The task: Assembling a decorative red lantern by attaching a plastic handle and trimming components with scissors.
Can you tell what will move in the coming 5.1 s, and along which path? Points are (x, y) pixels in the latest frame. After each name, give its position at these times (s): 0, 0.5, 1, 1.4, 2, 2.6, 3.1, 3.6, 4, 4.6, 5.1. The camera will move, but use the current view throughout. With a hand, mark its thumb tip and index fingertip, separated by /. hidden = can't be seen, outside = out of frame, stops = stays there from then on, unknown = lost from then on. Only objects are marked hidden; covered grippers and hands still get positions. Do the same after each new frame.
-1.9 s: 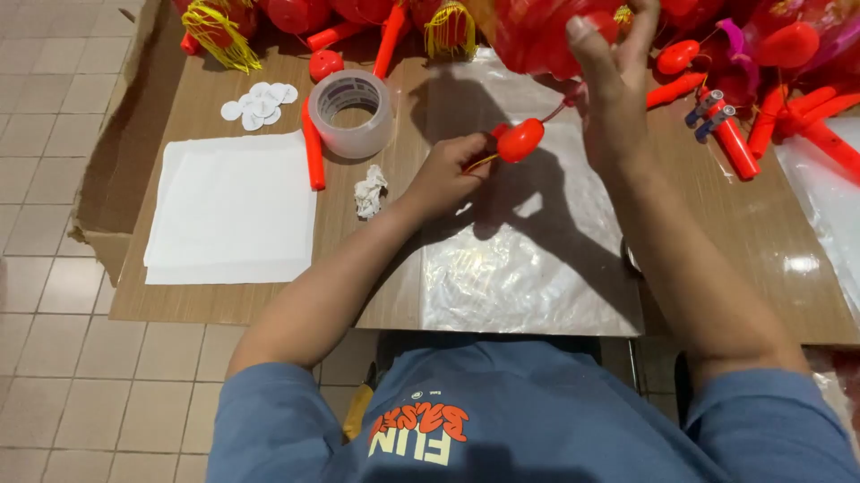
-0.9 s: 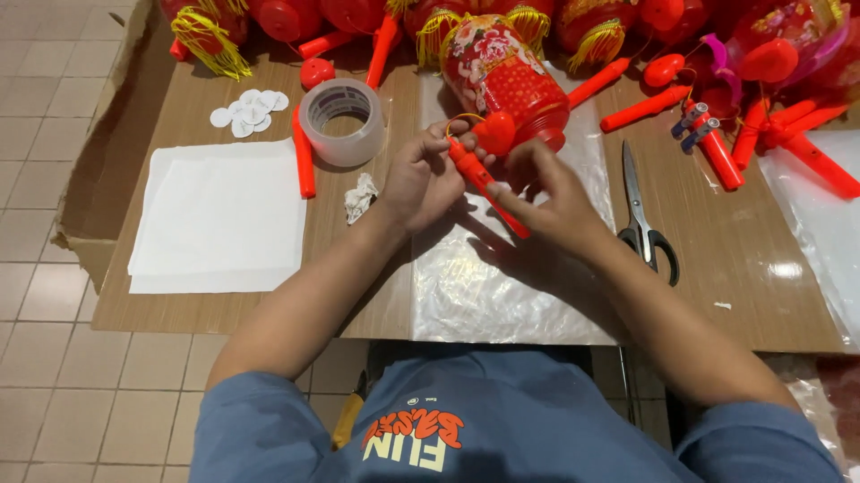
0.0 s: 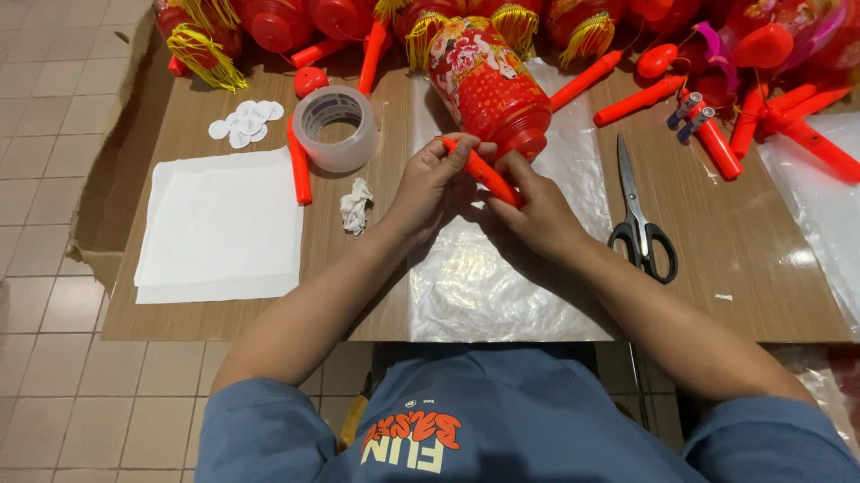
red plastic handle tube: (494, 182) (501, 194) (499, 179) (498, 179) (495, 175) (501, 172) (502, 176) (499, 175) (494, 174) (501, 181) (508, 171)
small red handle cap: (453, 148) (459, 148) (461, 150) (461, 151) (458, 152) (460, 151) (458, 152) (460, 151) (450, 154) (459, 161) (442, 180)
left hand: (466, 138)/(475, 140) (463, 141)/(485, 142) (473, 143)/(486, 138) (475, 145)/(485, 137) (477, 143)/(483, 147) (478, 146)/(481, 146) (471, 144)/(470, 157) (475, 142)/(470, 160) (464, 141)/(460, 165) (472, 146)/(458, 178) (455, 167)/(446, 189)
right hand: (486, 204)/(495, 180) (480, 201)/(481, 187) (485, 181)/(485, 175) (491, 195)/(498, 181) (492, 178)/(485, 170) (493, 179)/(493, 162) (491, 193)/(499, 166) (487, 185)/(482, 168) (481, 190)/(493, 160) (490, 191)/(496, 165) (491, 182)/(501, 156)

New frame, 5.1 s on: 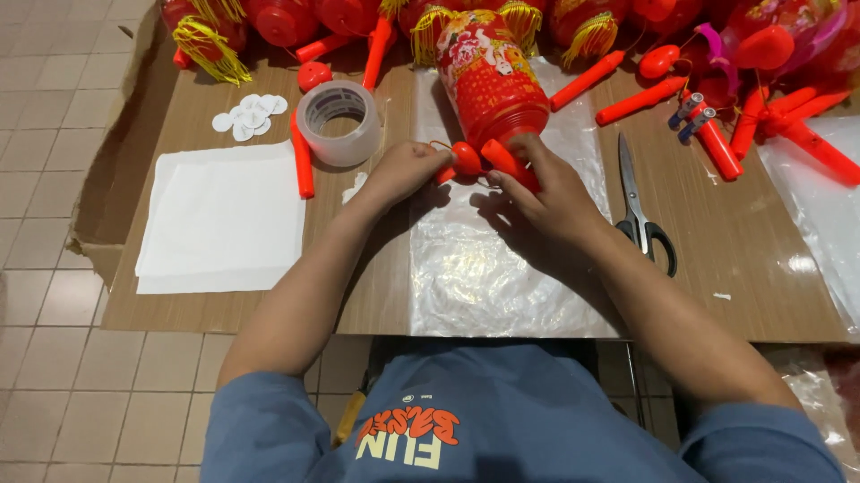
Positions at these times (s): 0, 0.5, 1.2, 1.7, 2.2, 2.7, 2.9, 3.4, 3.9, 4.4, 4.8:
red plastic handle tube: (509, 165) (501, 161) (484, 163) (485, 164) (492, 177) (495, 181) (493, 179) (495, 182) (493, 179) (508, 176) (546, 158)
small red handle cap: (443, 174) (427, 179) (404, 186) stops
blue and silver battery: (685, 110) (685, 110) (691, 105) (667, 103) (551, 143) (535, 160) hidden hidden hidden hidden hidden
blue and silver battery: (696, 125) (696, 125) (700, 120) (675, 118) (559, 169) (544, 186) (547, 180) (547, 157) (528, 160) (538, 151) (546, 114)
left hand: (456, 162)/(447, 184) (502, 188)/(493, 148) (488, 180)/(485, 166) (489, 181)/(485, 169) (495, 197)/(490, 177) (499, 199)/(497, 178) (497, 198)/(487, 179) (496, 202)/(490, 186) (496, 197)/(489, 179) (492, 184)/(495, 156) (407, 177)/(427, 175)
right hand: (492, 176)/(502, 150) (503, 168)/(501, 144) (676, 110)/(705, 96) (661, 105)/(673, 92) (555, 156)/(554, 134) (534, 176)/(525, 152) (541, 169)/(532, 136) (540, 152)/(547, 128) (534, 164)/(541, 119) (517, 181)/(507, 155) (545, 140)/(542, 131)

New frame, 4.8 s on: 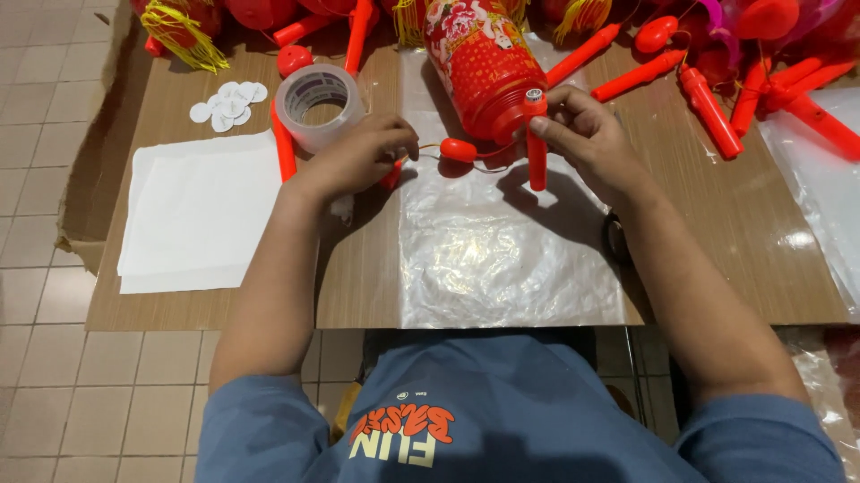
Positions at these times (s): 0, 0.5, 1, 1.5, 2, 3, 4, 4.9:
red plastic handle tube: (536, 142) (531, 149) (534, 167) (516, 169) (507, 170) (507, 167) (509, 167) (504, 156)
small red handle cap: (391, 176) (423, 214) (455, 137) (465, 159) (467, 164) (463, 161) (461, 157) (455, 149)
red oval piece on wire: (457, 150) (455, 163) (453, 177) (438, 179) (451, 184) (452, 185) (460, 173) (454, 167)
blue and silver battery: (533, 95) (523, 105) (499, 140) (485, 161) hidden hidden hidden hidden
left hand: (393, 165)/(414, 163) (406, 209)/(415, 199) (444, 151)/(436, 157) (458, 159)/(449, 149) (469, 163)/(471, 151) (475, 156)/(477, 158) (478, 164)/(486, 146) (470, 160)/(475, 138)
right hand: (534, 123)/(531, 113) (524, 131)/(529, 120) (501, 165)/(505, 144) (496, 182)/(498, 153) (494, 184)/(495, 158) (496, 182)/(495, 151) (503, 184)/(505, 157) (508, 167)/(503, 152)

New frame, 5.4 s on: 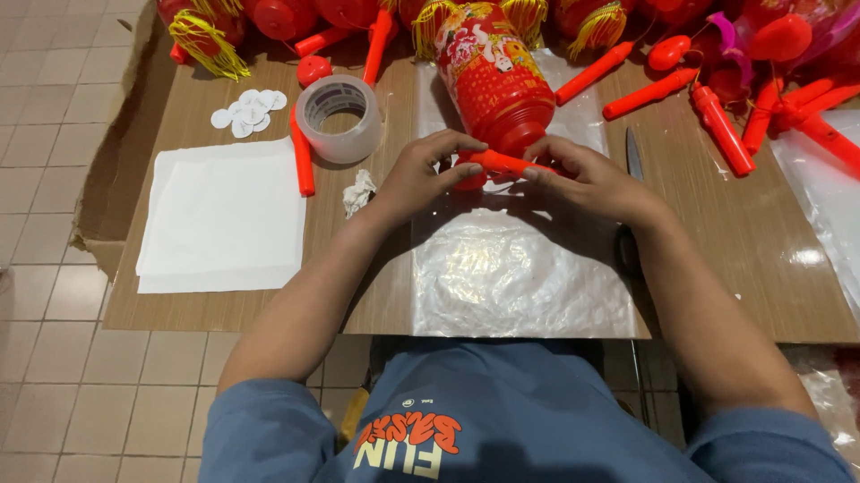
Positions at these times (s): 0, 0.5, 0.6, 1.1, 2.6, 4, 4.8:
left hand: (483, 167)/(488, 147) (481, 164)/(485, 143) (481, 161)/(484, 141) (479, 154)/(481, 138) (484, 162)/(485, 148) (478, 147)/(477, 160) (455, 132)/(460, 131)
right hand: (526, 173)/(519, 162) (527, 170)/(518, 166) (527, 181)/(524, 160) (522, 188)/(517, 159) (525, 174)/(510, 170) (509, 185)/(490, 168) (518, 168)/(498, 158)

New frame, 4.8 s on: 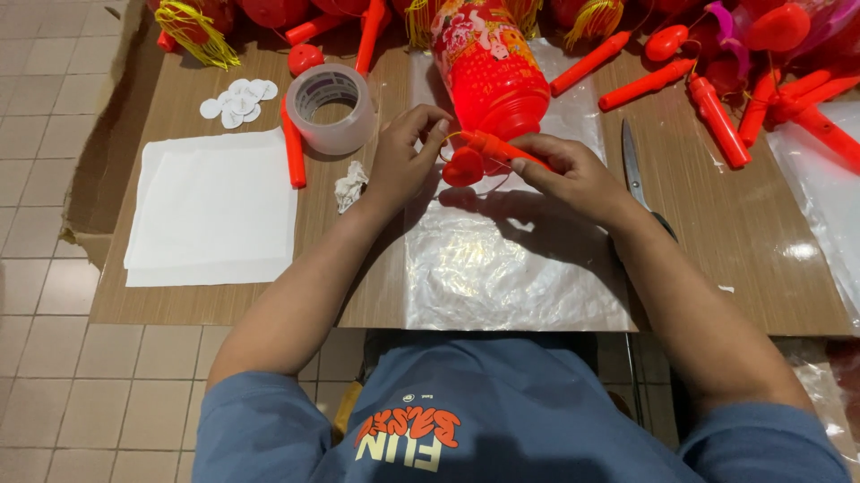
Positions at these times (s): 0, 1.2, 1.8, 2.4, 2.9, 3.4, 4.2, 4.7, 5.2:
red plastic handle tube: (517, 157) (521, 151) (520, 152) (519, 155) (527, 157) (509, 167) (498, 148) (506, 155) (507, 154)
small red handle cap: (478, 141) (479, 135) (478, 136) (481, 139) (484, 143) (468, 152) (459, 143) stops
left hand: (448, 121)/(454, 121) (461, 135)/(455, 132) (462, 135)/(457, 132) (463, 139)/(457, 133) (460, 138)/(458, 133) (482, 153)/(485, 137) (461, 129)/(459, 156) (469, 136)/(465, 136) (468, 134)/(458, 147)
right hand: (512, 158)/(492, 147) (520, 155)/(499, 147) (519, 155)/(500, 148) (523, 155)/(505, 154) (510, 158)/(508, 162) (512, 166)/(498, 168) (491, 166)/(487, 143) (514, 161)/(504, 149) (508, 169)/(511, 149)

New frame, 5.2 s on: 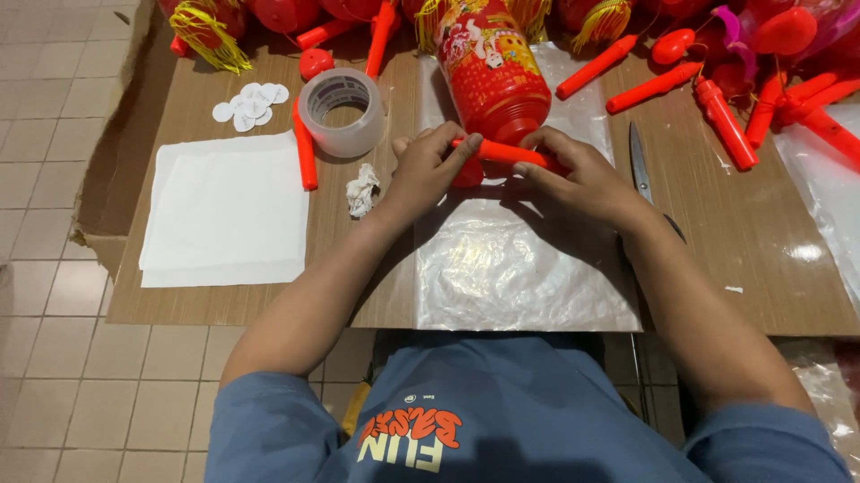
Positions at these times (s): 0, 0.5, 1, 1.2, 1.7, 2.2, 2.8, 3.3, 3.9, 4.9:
red plastic handle tube: (517, 157) (523, 153) (524, 150) (524, 149) (522, 150) (532, 145) (531, 142) (533, 142) (562, 129) (681, 70)
red oval piece on wire: (468, 173) (473, 188) (469, 182) (456, 188) (454, 186) (464, 181) (449, 184) (461, 184) (461, 184) hidden
left hand: (479, 137)/(468, 150) (480, 137)/(467, 162) (489, 151)/(480, 133) (484, 142)/(468, 151) (486, 139)/(469, 160) (492, 152)/(475, 128) (467, 124)/(461, 147) (489, 154)/(490, 132) (475, 136)/(468, 126) (502, 172)/(504, 157)
right hand: (519, 172)/(521, 152) (530, 169)/(526, 139) (525, 153)/(516, 136) (521, 159)/(519, 137) (517, 162)/(516, 135) (529, 159)/(529, 129) (530, 157)/(534, 131) (530, 157)/(535, 132) (551, 145)/(564, 125) (655, 80)/(661, 64)

